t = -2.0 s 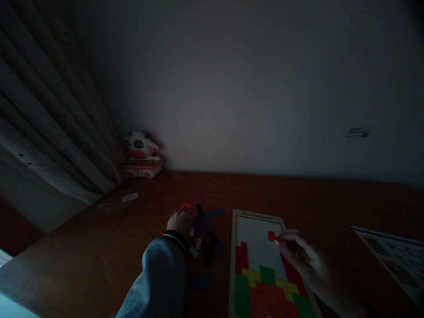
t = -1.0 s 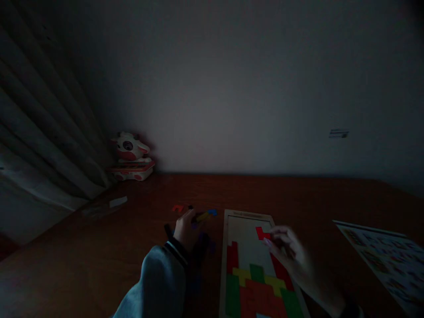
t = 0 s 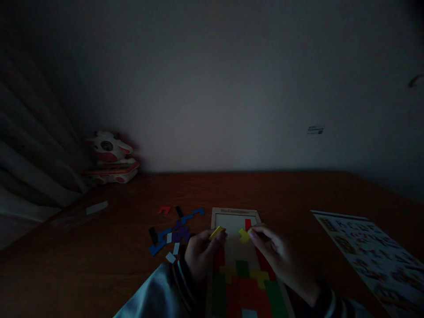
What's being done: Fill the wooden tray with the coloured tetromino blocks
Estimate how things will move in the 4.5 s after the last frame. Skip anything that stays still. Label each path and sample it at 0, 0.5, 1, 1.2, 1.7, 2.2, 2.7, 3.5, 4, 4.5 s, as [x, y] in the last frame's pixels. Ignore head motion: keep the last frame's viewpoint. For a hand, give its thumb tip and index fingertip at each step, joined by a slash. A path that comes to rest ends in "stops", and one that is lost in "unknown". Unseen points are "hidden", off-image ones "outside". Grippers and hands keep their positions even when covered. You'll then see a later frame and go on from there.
red zigzag block: [249, 226] [251, 225] [251, 228] [250, 228] [253, 222] [256, 220] [257, 217] [257, 220] [242, 240] [248, 232]
yellow T-shaped block: [217, 232] [220, 232] [225, 243] [226, 244] [230, 250] [216, 228] [218, 236] [216, 235] stops
yellow T-shaped block: [244, 235] [245, 232] [252, 243] [251, 243] [248, 234] [249, 230] [250, 226] [249, 230] [240, 252] [221, 231]
left hand: [223, 235]/[226, 237] [223, 236]/[222, 231] [226, 243]/[225, 236] [225, 243]/[226, 238] [227, 246]/[225, 246] [213, 224]/[211, 221] [217, 230]/[219, 225] [215, 248]/[228, 240] [235, 254]/[239, 251] [218, 230]/[221, 229]
right hand: [252, 235]/[247, 235] [252, 233]/[247, 232] [255, 233]/[252, 240] [253, 236]/[251, 242] [253, 234]/[251, 232] [256, 230]/[253, 228] [258, 226]/[255, 224] [257, 228]/[254, 227] [243, 251]/[242, 249] [252, 234]/[248, 231]

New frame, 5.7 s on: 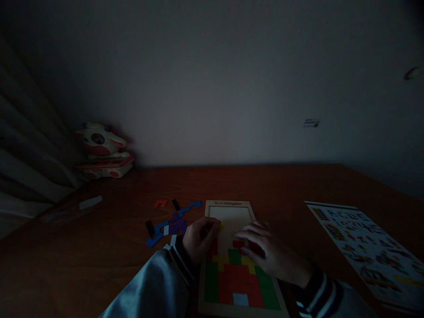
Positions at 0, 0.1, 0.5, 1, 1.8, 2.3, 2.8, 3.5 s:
yellow T-shaped block: [220, 226] [220, 226] [235, 245] [248, 227] [246, 225] [247, 225] [249, 227] [252, 225]
left hand: [218, 226]/[220, 225] [218, 226]/[220, 226] [233, 252]/[230, 244] [183, 222]/[184, 218] [186, 235]/[197, 230] [214, 250]/[219, 231] [213, 248]/[217, 240] [166, 227]/[177, 217]
right hand: [243, 249]/[232, 239] [243, 249]/[233, 240] [238, 250]/[236, 249] [253, 223]/[250, 229] [250, 224]/[252, 230] [250, 224]/[253, 230] [251, 225]/[260, 232] [254, 223]/[261, 229]

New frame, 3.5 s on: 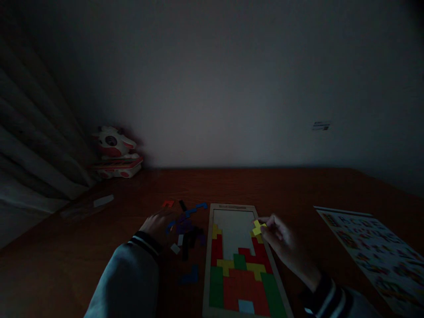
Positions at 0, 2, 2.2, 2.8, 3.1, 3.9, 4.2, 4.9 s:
yellow T-shaped block: [258, 228] [227, 244] [227, 247] [231, 254] [230, 247] [229, 253] stops
long black bar block: hidden hidden hidden hidden [192, 234] [209, 232] [223, 244] [225, 248]
right hand: [260, 225]/[267, 232] [228, 242]/[230, 245] [229, 247]/[232, 245] [234, 248]/[227, 249] [232, 253]/[225, 238] [232, 248]/[228, 242] [232, 249]/[229, 245] [235, 249]/[227, 234]

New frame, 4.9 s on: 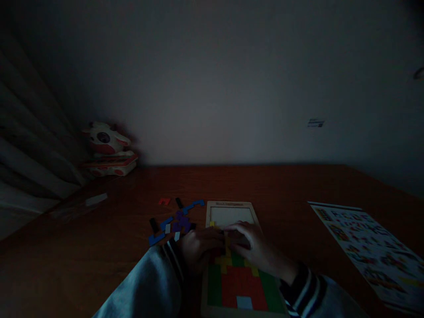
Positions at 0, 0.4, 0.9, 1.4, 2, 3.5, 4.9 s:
blue L-shaped block: [187, 274] [187, 274] [187, 274] [187, 274] [187, 274] [187, 274] [196, 263]
left hand: [212, 253]/[230, 249] [215, 257]/[231, 252] [219, 257]/[231, 255] [219, 258]/[229, 256] [208, 241]/[217, 234] [191, 233]/[196, 228] [193, 273]/[195, 253]
right hand: [231, 245]/[224, 231] [232, 243]/[224, 233] [236, 227]/[231, 227] [238, 231]/[236, 223] [238, 231]/[233, 224] [249, 213]/[247, 213] [248, 215]/[246, 215]

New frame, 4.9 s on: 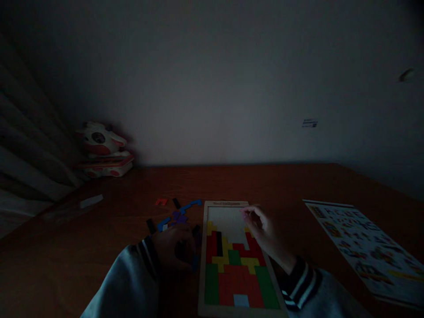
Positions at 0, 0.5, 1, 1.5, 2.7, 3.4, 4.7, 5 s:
blue L-shaped block: [193, 262] [196, 261] [203, 240] [221, 241] [249, 262] stops
wooden puzzle tray: [234, 251] [234, 251] [234, 251] [234, 251] [235, 251] [236, 261] [240, 271] [240, 271]
left hand: [191, 273]/[192, 253] [195, 272]/[198, 253] [204, 239]/[209, 241] [223, 251]/[221, 245] [212, 238]/[220, 233] [208, 240]/[216, 233] [177, 214]/[175, 202] [169, 210]/[170, 205]
right hand: [245, 213]/[242, 214] [243, 216]/[241, 215] [234, 226]/[229, 224] [226, 241]/[222, 238] [246, 218]/[242, 214] [248, 229]/[244, 218] [248, 216]/[244, 215] [249, 216]/[245, 215]

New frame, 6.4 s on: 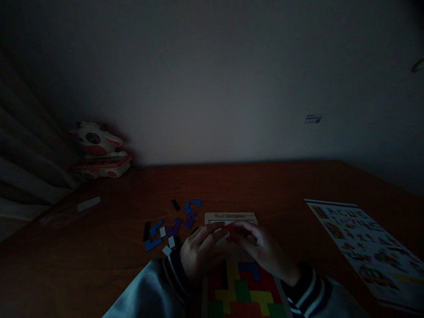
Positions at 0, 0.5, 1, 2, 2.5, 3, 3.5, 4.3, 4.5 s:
orange U-shaped block: [230, 231] [240, 226] [237, 235] [238, 228] [238, 227] [238, 227] [239, 226] [236, 230] [236, 230]
purple block: hidden hidden hidden [198, 241] [214, 249] [233, 260] [235, 264] [231, 261] [231, 261]
left hand: [227, 251]/[228, 232] [218, 245]/[225, 239] [216, 244]/[224, 240] [194, 238]/[202, 233] [224, 255]/[236, 252] [234, 255]/[240, 255] [225, 268]/[248, 261] [178, 232]/[182, 225] [188, 246]/[190, 233]
right hand: [233, 235]/[226, 227] [243, 227]/[237, 213] [239, 234]/[235, 233] [242, 227]/[238, 226] stops

